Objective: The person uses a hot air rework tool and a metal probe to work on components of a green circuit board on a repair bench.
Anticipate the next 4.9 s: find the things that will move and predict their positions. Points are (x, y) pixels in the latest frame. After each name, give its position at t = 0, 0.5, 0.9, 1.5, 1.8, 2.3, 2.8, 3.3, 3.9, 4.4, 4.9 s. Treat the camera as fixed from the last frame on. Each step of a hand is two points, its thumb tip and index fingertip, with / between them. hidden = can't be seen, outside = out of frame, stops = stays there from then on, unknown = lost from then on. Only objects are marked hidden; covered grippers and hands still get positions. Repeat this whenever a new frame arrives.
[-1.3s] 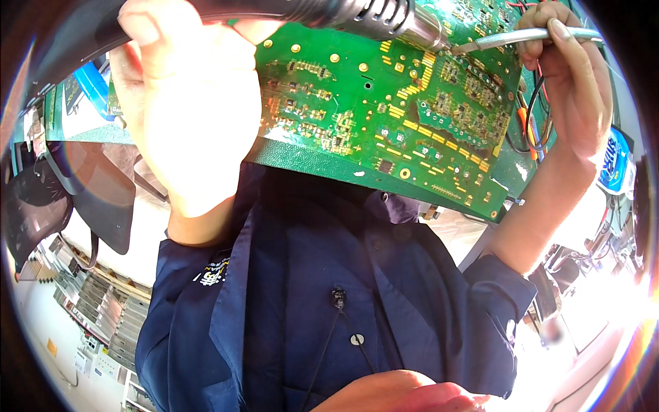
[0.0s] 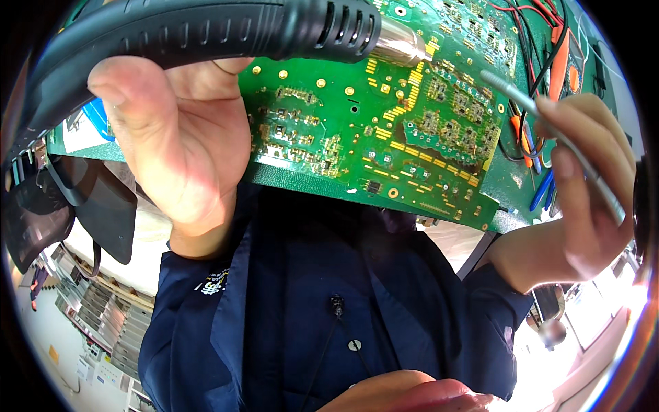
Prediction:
black hot air rework gun: (221, 29) (240, 25) (242, 23) (240, 25) (240, 27) (242, 28) (236, 25) (236, 21) (241, 16) (228, 18) (228, 27)
silver metal probe: (558, 135) (515, 123) (516, 115) (539, 80) (537, 69) (518, 46) (517, 40) (522, 40) (531, 46) (526, 39) (539, 45)
left hand: (73, 109)/outside (95, 91)/(188, 2) (96, 87)/outside (63, 131)/outside (59, 133)/outside (66, 134)/outside (87, 100)/outside (111, 84)/(143, 26) unknown
right hand: (567, 147)/(553, 103) (536, 171)/(518, 124) (542, 164)/(515, 120) (574, 100)/(553, 72) (576, 66)/(549, 45) (557, 41)/(523, 28) (554, 38)/(517, 22) (560, 37)/(524, 22) (564, 43)/(529, 27) (554, 34)/(519, 22) (571, 48)/(539, 27)

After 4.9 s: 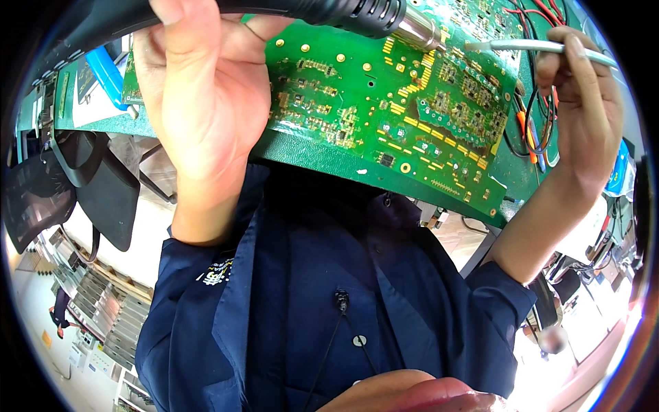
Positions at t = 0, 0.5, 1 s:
silver metal probe: (542, 45) (520, 38) (552, 94)
right hand: (572, 48)/(542, 29) (546, 34)/(516, 25) (559, 101)/(542, 54)

